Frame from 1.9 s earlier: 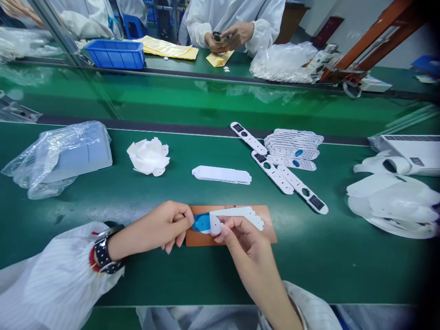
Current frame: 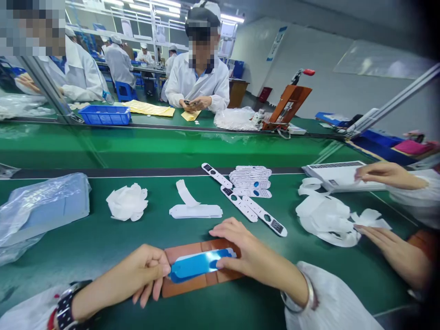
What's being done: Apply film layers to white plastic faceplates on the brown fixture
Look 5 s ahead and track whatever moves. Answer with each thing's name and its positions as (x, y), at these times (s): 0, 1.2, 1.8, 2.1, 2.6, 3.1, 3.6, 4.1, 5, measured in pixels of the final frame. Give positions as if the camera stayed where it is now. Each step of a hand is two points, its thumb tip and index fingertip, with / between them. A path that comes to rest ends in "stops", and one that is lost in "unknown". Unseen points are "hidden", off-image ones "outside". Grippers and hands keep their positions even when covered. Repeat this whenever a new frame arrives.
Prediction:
blue adhesive film: (201, 264) (207, 262) (207, 260) (206, 259) (205, 259) (205, 260) (207, 257) (207, 257) hidden
white plastic faceplate: (239, 204) (239, 204) (239, 204) (239, 204) (239, 204) (238, 202) (230, 275) (212, 283) (207, 259)
left hand: (181, 266)/(167, 280) (180, 261)/(169, 281) (179, 263)/(168, 276) (180, 267)/(168, 274) (182, 267)/(169, 273) (178, 254)/(169, 269) (191, 302)/(193, 262) (185, 282)/(184, 297) (179, 272)/(182, 254)
right hand: (217, 257)/(208, 232) (227, 268)/(222, 254) (226, 265)/(219, 254) (226, 264)/(218, 252) (232, 261)/(226, 249) (240, 208)/(238, 204) (257, 276)/(245, 276) (240, 298)/(232, 272) (231, 262)/(224, 247)

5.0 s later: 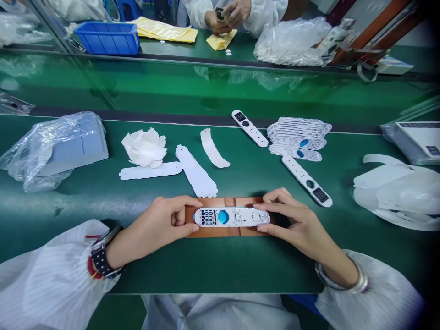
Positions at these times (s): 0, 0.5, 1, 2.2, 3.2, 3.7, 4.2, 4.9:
curled white backing strip: (212, 149) (212, 149) (212, 149) (212, 149) (212, 149) (212, 149) (191, 142) hidden
white plastic faceplate: (232, 217) (232, 216) (231, 217) (234, 214) (237, 231) (31, 221) outside hidden
white film strip: (151, 171) (151, 171) (151, 171) (151, 171) (151, 171) (151, 171) (151, 171) (148, 180)
left hand: (200, 224)/(202, 207) (201, 221)/(204, 208) (198, 221)/(204, 210) (210, 219)/(204, 209) (200, 228)/(206, 231) unknown
right hand: (259, 224)/(251, 209) (257, 222)/(249, 206) (256, 223)/(250, 206) (258, 220)/(250, 215) (263, 227)/(267, 231) (245, 193)/(236, 191) (210, 145)/(203, 151) (132, 160)/(137, 162)

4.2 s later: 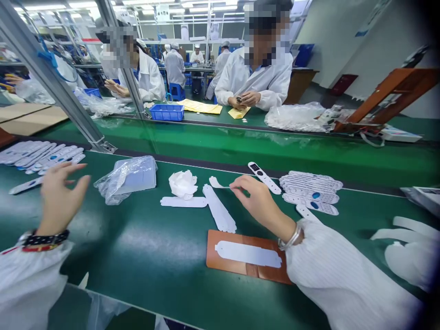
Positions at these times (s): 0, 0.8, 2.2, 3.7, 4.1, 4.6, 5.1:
white plastic faceplate: (264, 178) (264, 178) (264, 178) (261, 174) (294, 166) (324, 228) (305, 249)
white film strip: (184, 202) (180, 209) (222, 191) hidden hidden hidden hidden
left hand: (90, 175)/(86, 166) (172, 215)/(174, 210) (201, 208)/(201, 199) (229, 210)/(229, 207) (226, 210)/(229, 207) (227, 209)/(230, 207) (253, 200)/(252, 200)
right hand: (234, 188)/(228, 192) (176, 191)/(178, 194) (218, 186)/(226, 193) (256, 176)/(259, 169) (293, 167)/(290, 173) (332, 229)/(323, 222) (330, 211)/(331, 203)

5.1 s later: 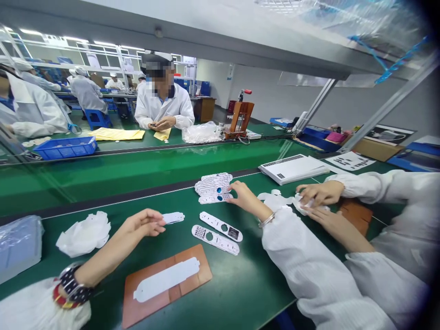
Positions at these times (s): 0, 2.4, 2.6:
stack of white faceplates: (214, 186) (209, 183) (200, 175)
left hand: (160, 222)/(163, 221) (224, 178)/(222, 178) (212, 176)/(212, 167)

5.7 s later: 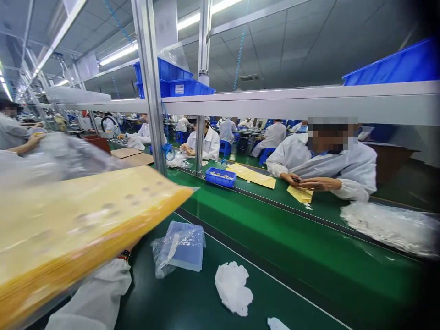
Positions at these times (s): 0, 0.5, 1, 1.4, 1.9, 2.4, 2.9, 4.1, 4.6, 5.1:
stack of white film strips: (278, 324) (278, 324) (278, 324) (278, 324) (278, 324) outside outside outside outside outside

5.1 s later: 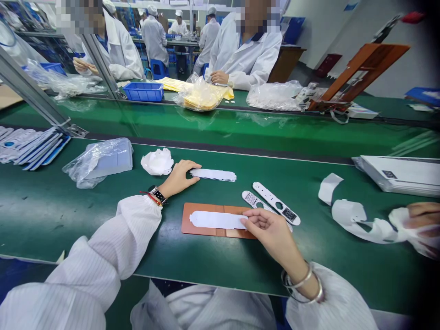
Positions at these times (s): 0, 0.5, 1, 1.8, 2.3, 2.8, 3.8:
left hand: (198, 177)/(202, 169) (192, 222)/(198, 213) (193, 221)/(198, 208) (182, 237)/(192, 219) (190, 221)/(193, 202) (190, 210)/(199, 205) (193, 213)/(199, 207)
right hand: (239, 218)/(241, 216) (240, 215)/(242, 216) (240, 217)/(242, 218) (243, 218)/(246, 221) (242, 218)/(247, 222) (190, 215)/(193, 221) (196, 213)/(195, 225)

